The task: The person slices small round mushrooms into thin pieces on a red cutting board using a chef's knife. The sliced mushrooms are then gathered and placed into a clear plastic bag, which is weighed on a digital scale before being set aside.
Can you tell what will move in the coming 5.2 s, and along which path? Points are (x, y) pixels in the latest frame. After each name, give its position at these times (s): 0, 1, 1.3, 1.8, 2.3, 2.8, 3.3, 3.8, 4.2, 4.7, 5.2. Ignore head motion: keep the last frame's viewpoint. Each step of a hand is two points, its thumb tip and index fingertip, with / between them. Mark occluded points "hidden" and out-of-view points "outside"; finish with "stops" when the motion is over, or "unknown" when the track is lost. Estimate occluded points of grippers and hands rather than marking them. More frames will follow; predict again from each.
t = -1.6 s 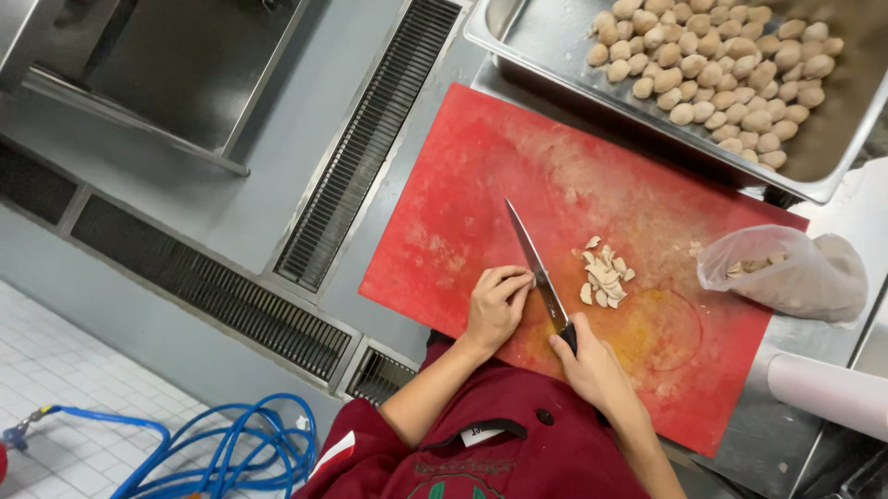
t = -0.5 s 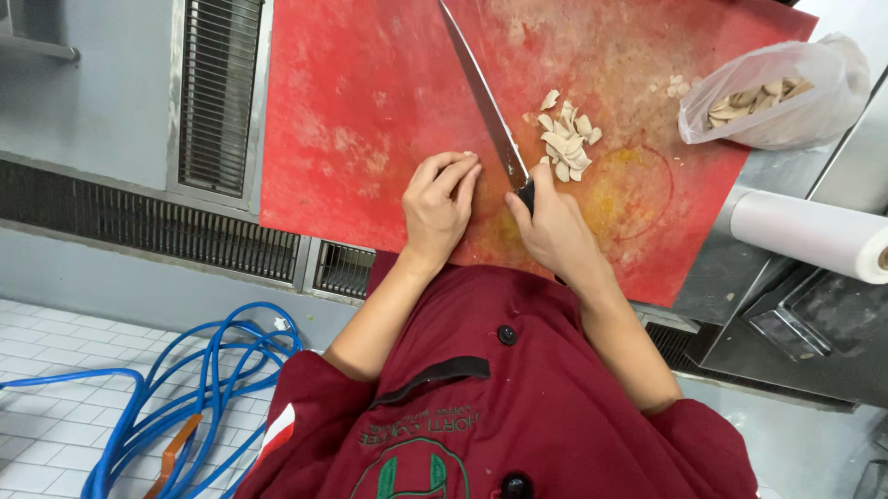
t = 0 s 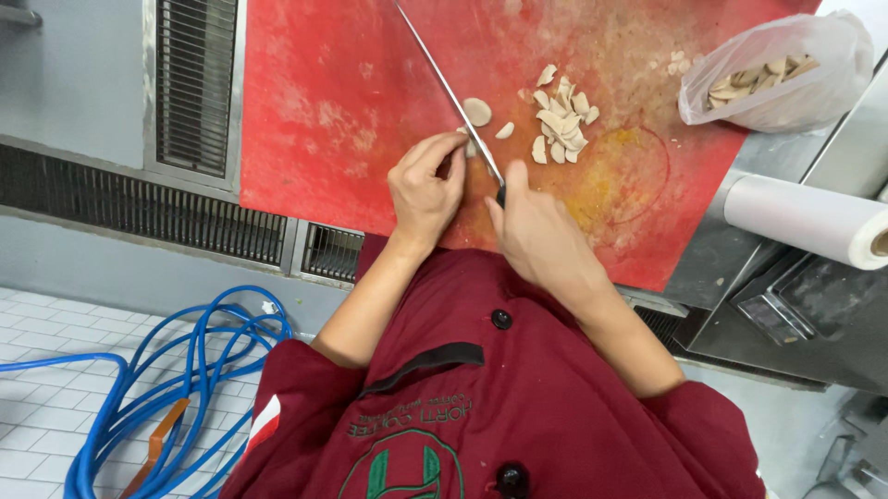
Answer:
chef's knife with black handle: (473, 136) (460, 117) (468, 128) (550, 137) (508, 197) (522, 167) (491, 122) (488, 117) (490, 112) stops
small round beige mushroom: (466, 143) (464, 145) (463, 143) (509, 114) (437, 62) (488, 131) stops
left hand: (461, 147)/(462, 137) (461, 148)/(460, 138) (460, 146)/(456, 136) (499, 137)/(512, 110) (456, 57)/(445, 49) (486, 136)/(487, 126) (478, 137)/(482, 124) (477, 132)/(478, 120) stops
right hand: (490, 201)/(514, 187) (473, 185)/(497, 170) (484, 199)/(510, 188) (546, 199)/(565, 185) (525, 246)/(546, 231) (533, 223)/(554, 207) (493, 179)/(520, 168) (487, 169)/(514, 154) (493, 174)/(521, 161) (482, 166)/(511, 154) (486, 168)/(512, 156)

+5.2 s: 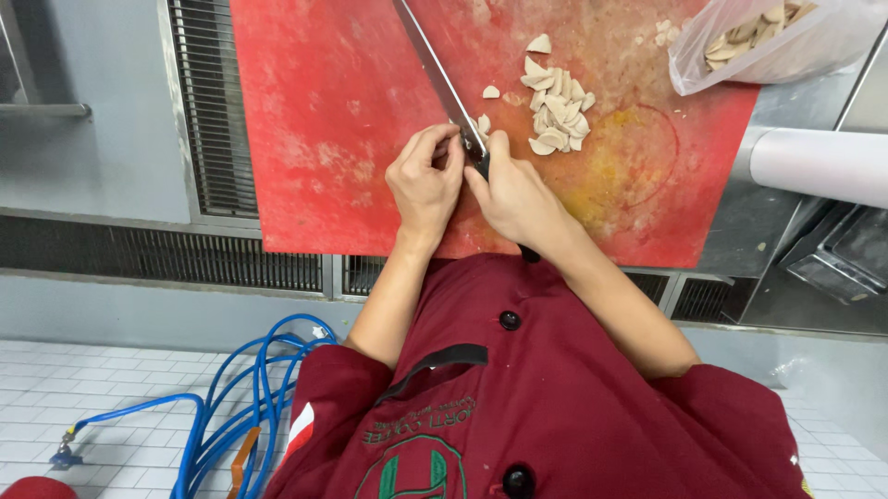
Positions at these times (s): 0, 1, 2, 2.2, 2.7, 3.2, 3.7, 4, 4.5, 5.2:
chef's knife with black handle: (459, 114) (553, 156) (551, 171) (533, 167) (490, 178) (454, 137) (458, 132) (448, 125) (453, 133) (450, 126)
small round beige mushroom: hidden hidden outside (457, 118) (454, 143) stops
left hand: (456, 134)/(452, 125) outside outside (460, 122)/(459, 95) (450, 154)/(449, 144) (448, 148)/(444, 137) stops
right hand: (470, 171)/(495, 155) (560, 202)/(577, 198) (555, 214)/(570, 208) (538, 215)/(556, 204) (508, 228)/(528, 209) (475, 193)/(498, 179) (475, 186)/(499, 169) (468, 182)/(492, 163) (462, 181)/(485, 162) (461, 179)/(483, 160)

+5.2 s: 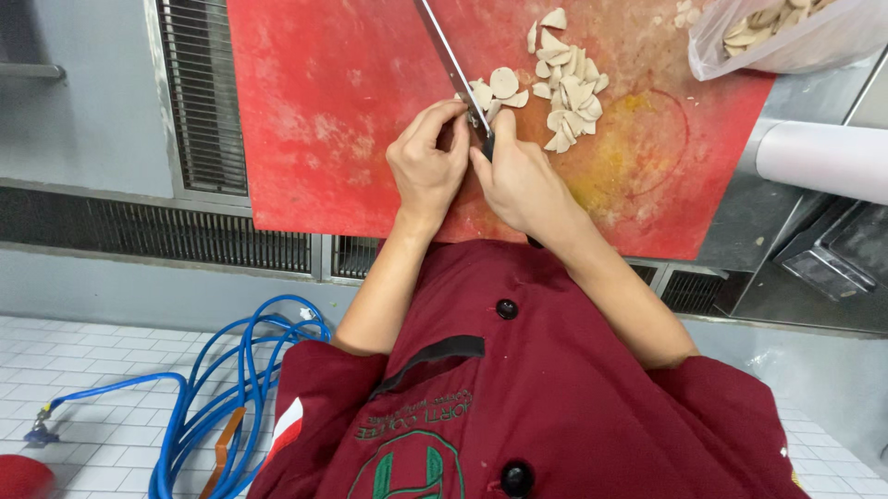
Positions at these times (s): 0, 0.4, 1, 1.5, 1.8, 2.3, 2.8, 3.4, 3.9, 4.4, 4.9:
chef's knife with black handle: (468, 94) (474, 111) (598, 100) (571, 127) (542, 138) (488, 112) (479, 109) (476, 100) (483, 95) (486, 95) (575, 88)
small round beige mushroom: (466, 109) (461, 107) (520, 81) (454, 53) (452, 124) (473, 120) (474, 121) (472, 116) (476, 121) (475, 117) hidden
left hand: (461, 116)/(458, 104) (457, 113)/(453, 102) (521, 99)/(530, 76) (467, 56)/(455, 36) (457, 123)/(454, 104) (463, 126)/(465, 113) (463, 122)/(463, 108) (464, 119)/(462, 107) (469, 121)/(466, 111) (469, 117)/(465, 107) (498, 98)/(500, 88)
right hand: (476, 154)/(501, 135) (483, 165)/(511, 151) (573, 152)/(591, 147) (547, 192)/(564, 177) (533, 188)/(548, 164) (493, 170)/(519, 152) (485, 163)/(510, 143) (483, 162)/(509, 127) (484, 162)/(508, 138) (487, 166)/(513, 146) (558, 170)/(575, 142)

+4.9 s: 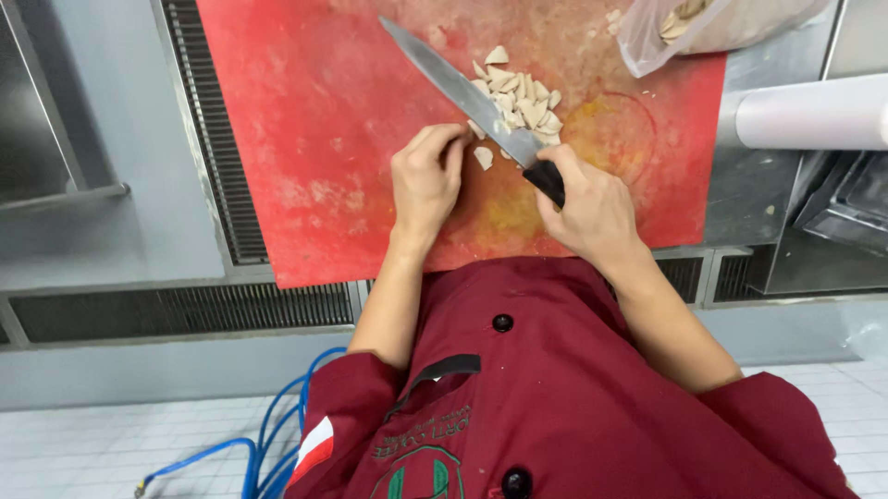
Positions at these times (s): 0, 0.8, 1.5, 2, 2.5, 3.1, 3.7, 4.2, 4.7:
chef's knife with black handle: (493, 119) (637, 89) (817, 106) stops
clear plastic bag of sliced mushrooms: (708, 24) (708, 24) (708, 24) (708, 24) outside outside outside (848, 89) (740, 135)
bunch of mushroom slices: (519, 103) (519, 103) (499, 116) (539, 84) (658, 97) outside hidden hidden hidden
left hand: (463, 135)/(462, 126) (470, 80)/(460, 39) (515, 136)/(473, 51) outside outside outside outside outside outside
right hand: (536, 185)/(544, 157) (588, 157)/(617, 130) (474, 152)/(479, 104) (516, 89)/(519, 103) (676, 27)/(666, 40) outside outside unknown

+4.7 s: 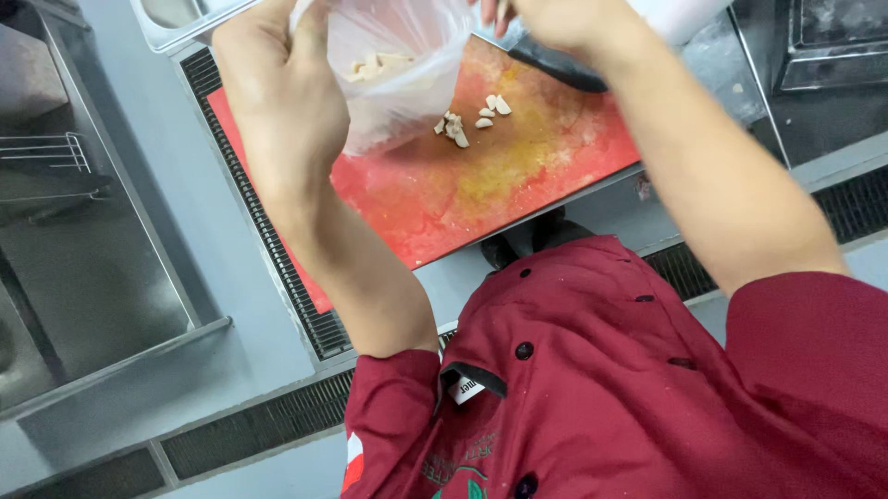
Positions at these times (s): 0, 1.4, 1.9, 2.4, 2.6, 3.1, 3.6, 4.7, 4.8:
clear plastic bag of sliced mushrooms: (388, 76) (839, 14) outside outside outside outside outside (773, 84) (797, 50)
left hand: outside/(323, 21) (618, 35)/(634, 35) (642, 113)/(633, 17) (647, 134)/(627, 72) (641, 103)/(629, 76) (738, 82)/(741, 69) (742, 97)/(732, 100) (699, 111)/(690, 85) (686, 109)/(693, 103)
right hand: (475, 42)/(452, 26) (783, 82)/(861, 22) outside outside outside (763, 143)/(782, 112) (781, 85)/(841, 18) (819, 75)/(814, 57) (770, 102)/(759, 82)

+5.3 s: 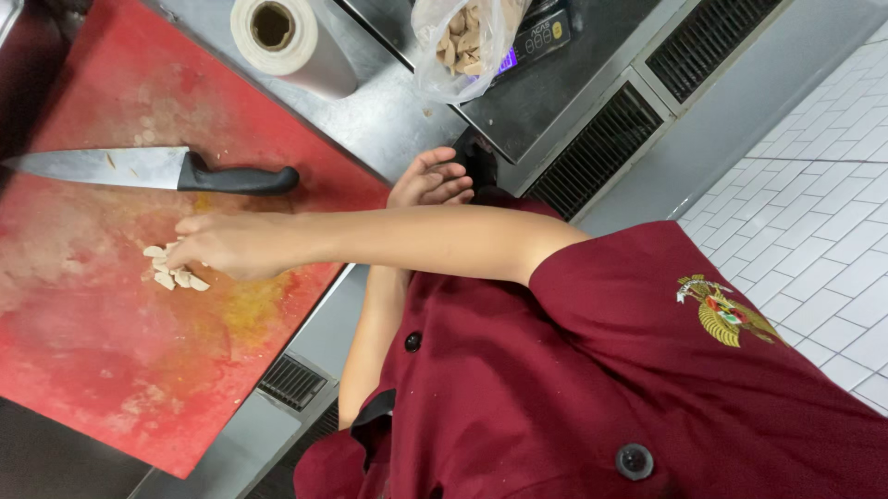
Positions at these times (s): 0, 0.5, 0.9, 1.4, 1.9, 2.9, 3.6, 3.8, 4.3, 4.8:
clear plastic bag of sliced mushrooms: (466, 39) (466, 39) (466, 39) (465, 30) (490, 5) (482, 62) (444, 55) stops
handful of mushroom slices: (187, 252) (177, 242) (182, 250) (232, 242) (232, 242) (232, 242) hidden hidden hidden hidden
handful of mushroom slices: hidden hidden hidden hidden hidden (490, 22) (241, 272) (200, 288) (183, 269) (189, 259)
left hand: (437, 178)/(446, 155) (428, 174)/(437, 152) (432, 173)/(439, 156) (445, 102)/(416, 73) (445, 83)/(443, 61) (448, 92)/(429, 66) (444, 260)/(450, 246) (417, 267)/(423, 255) (396, 277)/(401, 267) (364, 314)/(324, 273)
right hand: (207, 265)/(172, 269) (173, 263)/(176, 259) (173, 257)/(168, 252) (439, 89)/(428, 75) (465, 93)/(471, 78) (487, 31)/(475, 31) (248, 284)/(221, 291) (203, 301)/(198, 306) (207, 288)/(170, 276) (176, 270)/(179, 264)

